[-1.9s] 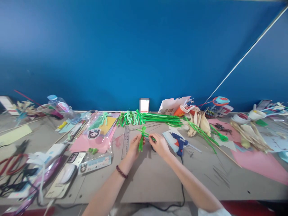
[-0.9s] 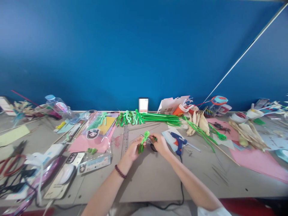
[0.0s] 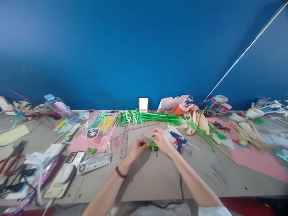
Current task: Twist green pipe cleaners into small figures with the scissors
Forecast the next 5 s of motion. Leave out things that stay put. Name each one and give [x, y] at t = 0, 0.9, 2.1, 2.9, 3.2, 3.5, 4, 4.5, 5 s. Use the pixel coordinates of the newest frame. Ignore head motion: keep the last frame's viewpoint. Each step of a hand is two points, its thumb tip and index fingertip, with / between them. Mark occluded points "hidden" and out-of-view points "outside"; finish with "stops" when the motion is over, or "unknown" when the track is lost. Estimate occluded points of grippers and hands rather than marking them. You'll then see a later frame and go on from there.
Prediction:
green pipe cleaner figure: [152, 145] [142, 137] [144, 138] [144, 138] [144, 138] [144, 137] [143, 137] [146, 140] [145, 137]

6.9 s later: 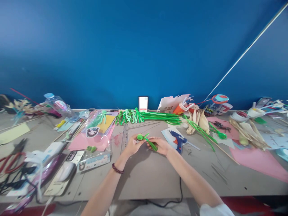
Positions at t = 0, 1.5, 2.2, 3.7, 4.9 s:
green pipe cleaner figure: [146, 140] [146, 140] [144, 135] stops
left hand: [153, 139]/[152, 139] [152, 141]/[152, 140] [149, 133]/[150, 136] [153, 138]/[151, 136] [150, 137]/[150, 134]

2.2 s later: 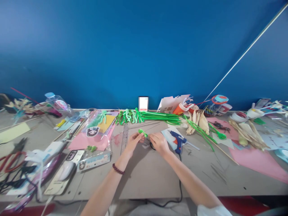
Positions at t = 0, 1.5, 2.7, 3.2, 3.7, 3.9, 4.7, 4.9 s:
green pipe cleaner figure: [144, 134] [144, 135] [144, 134] [146, 141] [145, 134] [142, 135] [147, 141] [148, 141]
left hand: [149, 133]/[150, 136] [153, 138]/[151, 136] [151, 137]/[150, 134] [152, 140]/[153, 139] [146, 132]/[149, 133] [151, 137]/[151, 138] [153, 142]/[153, 141] [152, 140]/[153, 139]
right hand: [156, 137]/[152, 137] [156, 139]/[152, 137] [155, 138]/[151, 136] [153, 139]/[151, 144] [156, 137]/[152, 137] [155, 139]/[151, 137] [153, 140]/[154, 142] [153, 138]/[153, 141]

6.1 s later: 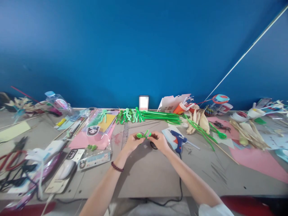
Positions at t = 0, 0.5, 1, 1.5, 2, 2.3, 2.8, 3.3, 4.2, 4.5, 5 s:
green pipe cleaner figure: [145, 136] [147, 135] [143, 137] [147, 139] [143, 138] [143, 138] [149, 141] [141, 137] [148, 140] [144, 138] [142, 137]
left hand: [152, 138]/[151, 139] [148, 133]/[149, 132] [151, 137]/[150, 139] [153, 139]/[151, 137] [150, 135]/[151, 140] [152, 136]/[150, 141] [155, 142]/[156, 142] [151, 136]/[150, 139] [155, 141]/[154, 140] [154, 138]/[153, 139] [151, 136]/[151, 139]

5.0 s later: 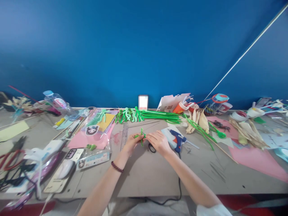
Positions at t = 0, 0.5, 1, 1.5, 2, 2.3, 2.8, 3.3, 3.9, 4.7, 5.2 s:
green pipe cleaner figure: [141, 137] [141, 137] [141, 136] [143, 136] [148, 136] [148, 136] [147, 136] stops

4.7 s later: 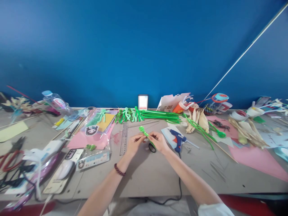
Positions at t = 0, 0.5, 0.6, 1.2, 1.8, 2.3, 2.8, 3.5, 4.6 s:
left hand: [153, 137]/[154, 135] [153, 137]/[152, 136] [153, 137]/[152, 135] [153, 137]/[153, 133] [152, 137]/[151, 135] [143, 131]/[148, 132] [148, 133]/[148, 136] [156, 140]/[153, 138] [154, 138]/[152, 136]
right hand: [153, 136]/[153, 138] [154, 137]/[153, 140] [154, 137]/[152, 140] [155, 136]/[152, 135] [154, 137]/[150, 137] [156, 135]/[153, 132] [150, 138]/[150, 140] [154, 134]/[153, 134] [153, 136]/[153, 134]

